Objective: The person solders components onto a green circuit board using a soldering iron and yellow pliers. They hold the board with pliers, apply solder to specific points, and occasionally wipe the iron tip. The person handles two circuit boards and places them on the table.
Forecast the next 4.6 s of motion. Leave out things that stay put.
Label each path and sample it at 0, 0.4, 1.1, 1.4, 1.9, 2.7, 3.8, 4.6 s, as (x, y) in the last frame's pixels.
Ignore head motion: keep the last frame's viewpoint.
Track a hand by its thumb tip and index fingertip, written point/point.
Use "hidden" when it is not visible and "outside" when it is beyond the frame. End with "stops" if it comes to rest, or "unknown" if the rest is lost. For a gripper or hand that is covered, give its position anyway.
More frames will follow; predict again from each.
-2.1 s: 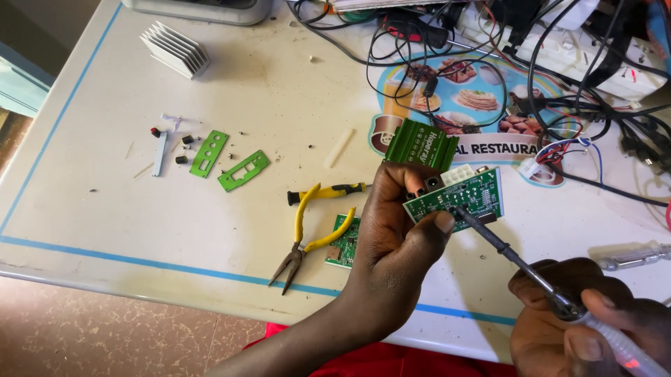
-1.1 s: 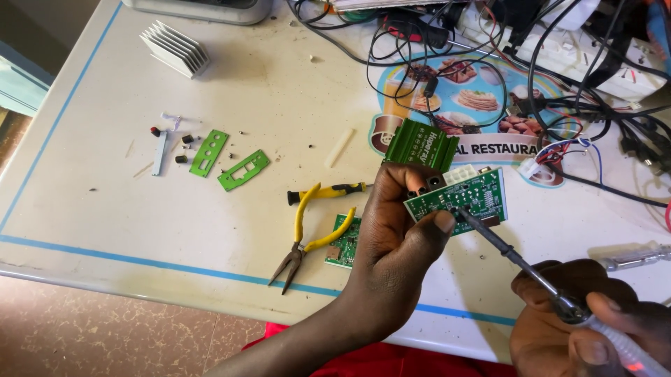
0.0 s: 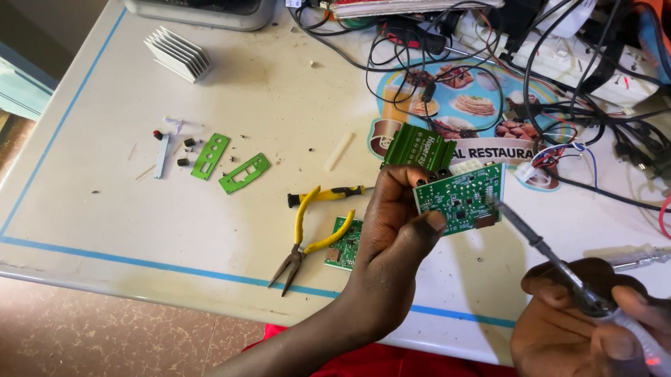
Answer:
green circuit board with white connector: (461, 200) (489, 217) (500, 236) (500, 239) (476, 224) (454, 226) stops
soldering iron: (592, 301) (628, 254) (607, 248) (593, 246) (583, 238) (587, 306) (602, 305) (601, 303)
left hand: (438, 218)/(429, 187) (471, 231)/(470, 208) (484, 246)/(488, 223) (490, 249)/(490, 218) (483, 246)/(464, 205) (456, 239)/(449, 196) (454, 249)/(448, 194) (453, 242)/(451, 195)
right hand: (611, 327)/(621, 310) (604, 286)/(668, 267) (547, 269)/(642, 259) (543, 263)/(626, 253) (568, 262)/(611, 234) (612, 318)/(610, 299) (634, 310)/(618, 296) (631, 302)/(613, 292)

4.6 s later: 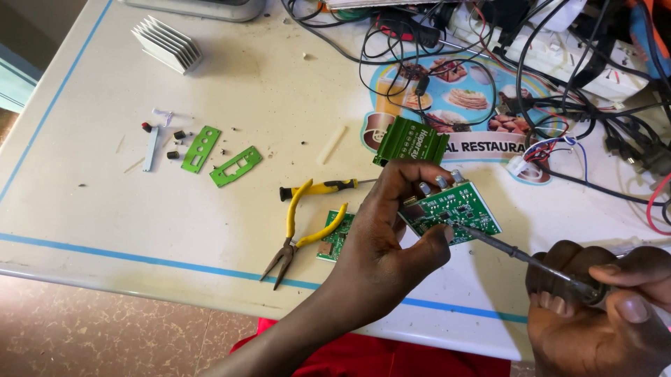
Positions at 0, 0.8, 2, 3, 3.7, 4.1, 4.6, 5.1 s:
green circuit board with white connector: (452, 214) (446, 211) (444, 209) (445, 209) (446, 208) (443, 202) (437, 199) (440, 204)
soldering iron: (591, 293) (574, 295) (568, 295) (574, 295) (582, 296) (583, 293) (588, 292) (596, 294)
left hand: (446, 234)/(445, 186) (445, 231)/(440, 186) (442, 230)/(437, 184) (445, 232)/(439, 185) (439, 229)/(436, 181) (434, 204)/(411, 177) (431, 195)/(413, 167) (438, 217)/(412, 181)
right hand: (621, 292)/(603, 283) (611, 302)/(597, 289) (602, 302)/(594, 292) (607, 299)/(596, 290) (622, 303)/(605, 291) (616, 298)/(606, 286) (626, 299)/(606, 285) (634, 297)/(614, 289)

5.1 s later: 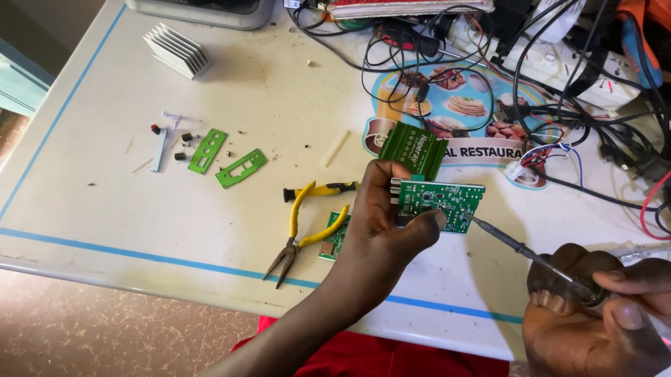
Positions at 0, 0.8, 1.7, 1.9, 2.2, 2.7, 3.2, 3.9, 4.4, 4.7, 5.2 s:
green circuit board with white connector: (439, 205) (444, 209) (441, 209) (436, 206) (442, 232) (462, 253) (451, 251) (448, 250) (443, 245) stops
soldering iron: (589, 293) (570, 293) (591, 293) (618, 278) (621, 243) (626, 240) (629, 250) (626, 248) stops
left hand: (437, 218)/(413, 183) (443, 225)/(420, 199) (439, 226)/(414, 191) (432, 226)/(416, 179) (443, 270)/(442, 192) (459, 292)/(460, 221) (438, 282)/(446, 211) (436, 281)/(442, 206) (423, 271)/(436, 194) (421, 268)/(432, 191) (466, 288)/(441, 201)
right hand: (625, 296)/(607, 289) (600, 299)/(591, 286) (629, 296)/(606, 290) (647, 296)/(637, 275) (625, 269)/(638, 230) (624, 249)/(628, 220) (631, 261)/(638, 228) (633, 261)/(640, 230) (635, 262)/(641, 230) (633, 263)/(640, 228) (630, 260)/(636, 227)

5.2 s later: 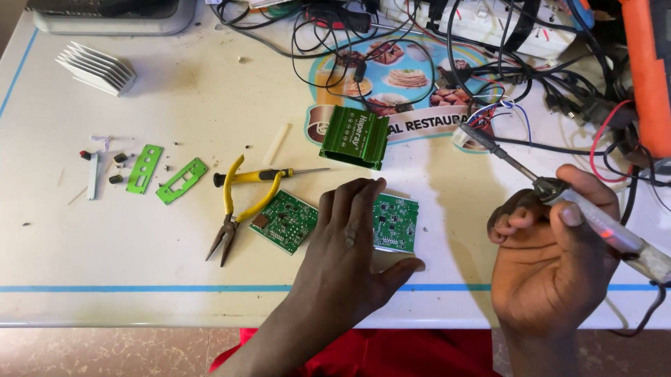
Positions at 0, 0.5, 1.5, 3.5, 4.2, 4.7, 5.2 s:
green circuit board with white connector: (386, 222) (343, 216) (377, 222) (393, 209) stops
soldering iron: (559, 195) (558, 195) (531, 190) hidden (511, 172) (512, 171) (506, 173)
green aluminium amplifier case: (354, 137) (354, 137) (354, 137) (375, 138) (375, 132) (367, 128) (366, 136)
left hand: (418, 264)/(379, 180) (372, 260)/(339, 177) (408, 257)/(369, 190) (322, 177)/(333, 165) (357, 153)/(370, 94) (351, 145)/(356, 106) (350, 155)/(352, 115)
right hand: (562, 210)/(568, 176) (561, 209)/(567, 175) (533, 195)/(533, 166) (512, 138)/(508, 112) (501, 178)/(502, 147) (504, 177)/(496, 143) (500, 179)/(491, 148)

